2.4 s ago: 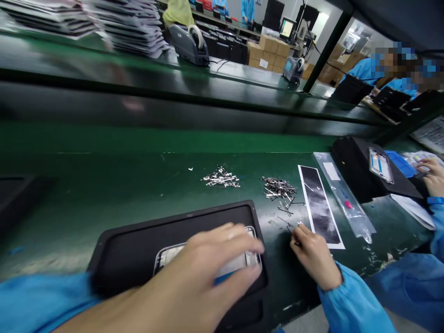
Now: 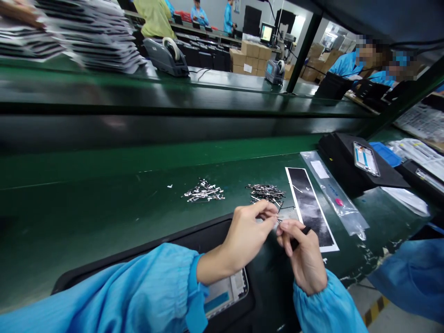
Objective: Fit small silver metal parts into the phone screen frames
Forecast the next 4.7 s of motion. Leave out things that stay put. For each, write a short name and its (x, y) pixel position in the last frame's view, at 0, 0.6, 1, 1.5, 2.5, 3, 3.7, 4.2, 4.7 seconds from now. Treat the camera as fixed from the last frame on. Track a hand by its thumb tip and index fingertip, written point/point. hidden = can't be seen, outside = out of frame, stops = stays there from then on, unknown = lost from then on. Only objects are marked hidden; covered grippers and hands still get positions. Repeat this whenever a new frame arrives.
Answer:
black tweezers: (298, 238) (305, 248) (319, 268) (335, 308) (369, 257) (369, 252) (375, 256) (364, 272) (354, 274)
small thin metal strip: (279, 220) (276, 231) (282, 271) hidden hidden hidden hidden hidden (301, 278)
left hand: (272, 215)/(278, 216) (267, 229)/(275, 235) (265, 302)/(277, 289) (296, 289)/(297, 308) (314, 261)/(322, 263) (315, 263)/(321, 262) (318, 264)/(325, 263) (304, 271)/(312, 270) (301, 280)/(309, 286)
right hand: (283, 222)/(281, 230) (287, 226)/(279, 238) (291, 260)/(286, 277) (306, 294)/(306, 303) (346, 249)/(347, 248) (348, 244)/(348, 244) (361, 246)/(360, 249) (342, 272)/(336, 267) (330, 275)/(328, 270)

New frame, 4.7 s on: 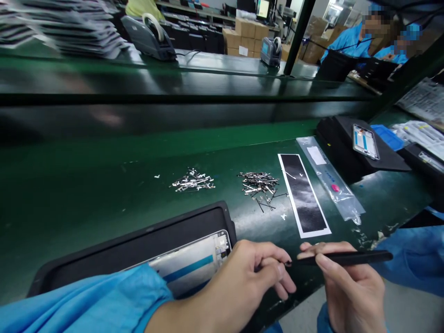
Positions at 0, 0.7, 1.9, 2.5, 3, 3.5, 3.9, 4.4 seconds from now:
black tweezers: (341, 259) (345, 260) (347, 261) (348, 261) (370, 295) (315, 281) (279, 277) (203, 284)
small thin metal strip: (287, 264) (289, 265) (289, 266) (289, 267) (288, 268) (274, 242) (231, 267) (157, 294)
left hand: (286, 265)/(296, 271) (290, 268)/(298, 274) (289, 268)/(297, 276) (288, 270)/(297, 276) (294, 271)/(292, 279) (277, 247)/(279, 252) (225, 280)/(236, 275) (139, 297)/(138, 325)
right hand: (317, 260)/(316, 255) (317, 260)/(316, 255) (320, 260)/(320, 256) (320, 261)/(320, 258) (313, 278)/(320, 271) (284, 274)/(283, 266) (243, 281)/(245, 299) (166, 294)/(173, 298)

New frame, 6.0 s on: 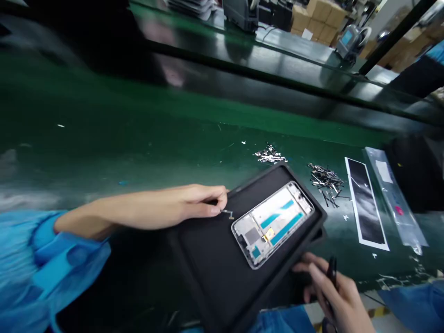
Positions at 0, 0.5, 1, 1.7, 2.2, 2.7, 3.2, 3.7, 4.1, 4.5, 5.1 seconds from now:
black foam tray: (246, 245) (258, 275) (232, 257) (230, 249) stops
silver phone screen frame with blue strips: (273, 224) (251, 237) (210, 239) (215, 239) stops
black foam tray: (257, 259) (267, 265) (231, 243) (230, 238) stops
black tweezers: (331, 289) (295, 216) (282, 235) (255, 276) (247, 275) (244, 272) (245, 272) (245, 270) (235, 270) (245, 271) (246, 267)
left hand: (224, 205)/(216, 218) outside (218, 322)/outside (234, 204)/(233, 216) (229, 216)/(224, 225) (229, 216)/(224, 224) (229, 215)/(222, 227) (225, 214)/(221, 227) (227, 214)/(223, 223) (227, 209)/(225, 220) (225, 211)/(233, 213)
right hand: (309, 266)/(299, 257) (285, 223)/(280, 217) (254, 185)/(244, 182) (272, 247)/(246, 233) (262, 243)/(245, 231) (262, 242)/(245, 228) (263, 242)/(245, 229) (253, 241)/(244, 231) (247, 249)/(237, 231) (254, 241)/(245, 231) (259, 240)/(244, 228)

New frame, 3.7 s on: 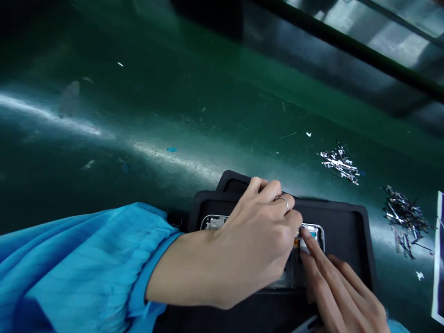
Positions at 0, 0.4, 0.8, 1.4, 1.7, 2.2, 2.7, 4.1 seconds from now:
black tweezers: (307, 326) (297, 325) (309, 330) (311, 326) (299, 322) (296, 323) (296, 314) (288, 310)
left hand: (287, 234)/(277, 247) (287, 232)/(281, 243) (290, 228)/(282, 239) (299, 240)/(296, 236) (295, 254)/(292, 243) (281, 223)/(277, 235) (277, 226)/(276, 236) (266, 215)/(259, 229)
right hand: (323, 291)/(297, 256) (317, 303)/(292, 255) (327, 292)/(300, 258) (335, 296)/(302, 257) (325, 291)/(298, 252) (322, 285)/(300, 253) (322, 284)/(301, 249) (320, 280)/(293, 245)

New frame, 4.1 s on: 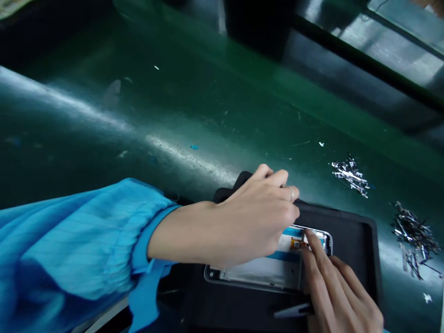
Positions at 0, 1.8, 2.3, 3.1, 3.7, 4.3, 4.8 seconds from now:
black tweezers: (294, 311) outside (397, 259) outside outside outside outside
right hand: (327, 285)/(301, 249) outside/(436, 314) (393, 252)/(389, 256) outside outside outside outside

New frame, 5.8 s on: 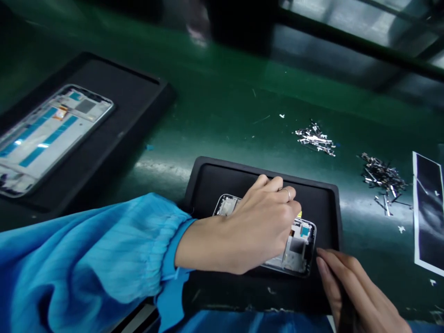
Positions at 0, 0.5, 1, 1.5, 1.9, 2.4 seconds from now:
black tweezers: (345, 310) (301, 310) (296, 307) (296, 307) (292, 303) (299, 303)
right hand: (322, 269)/(316, 257) (309, 267)/(296, 253) (310, 270)/(292, 251) (305, 267)/(292, 248) (307, 270)/(294, 247) (311, 266)/(292, 241)

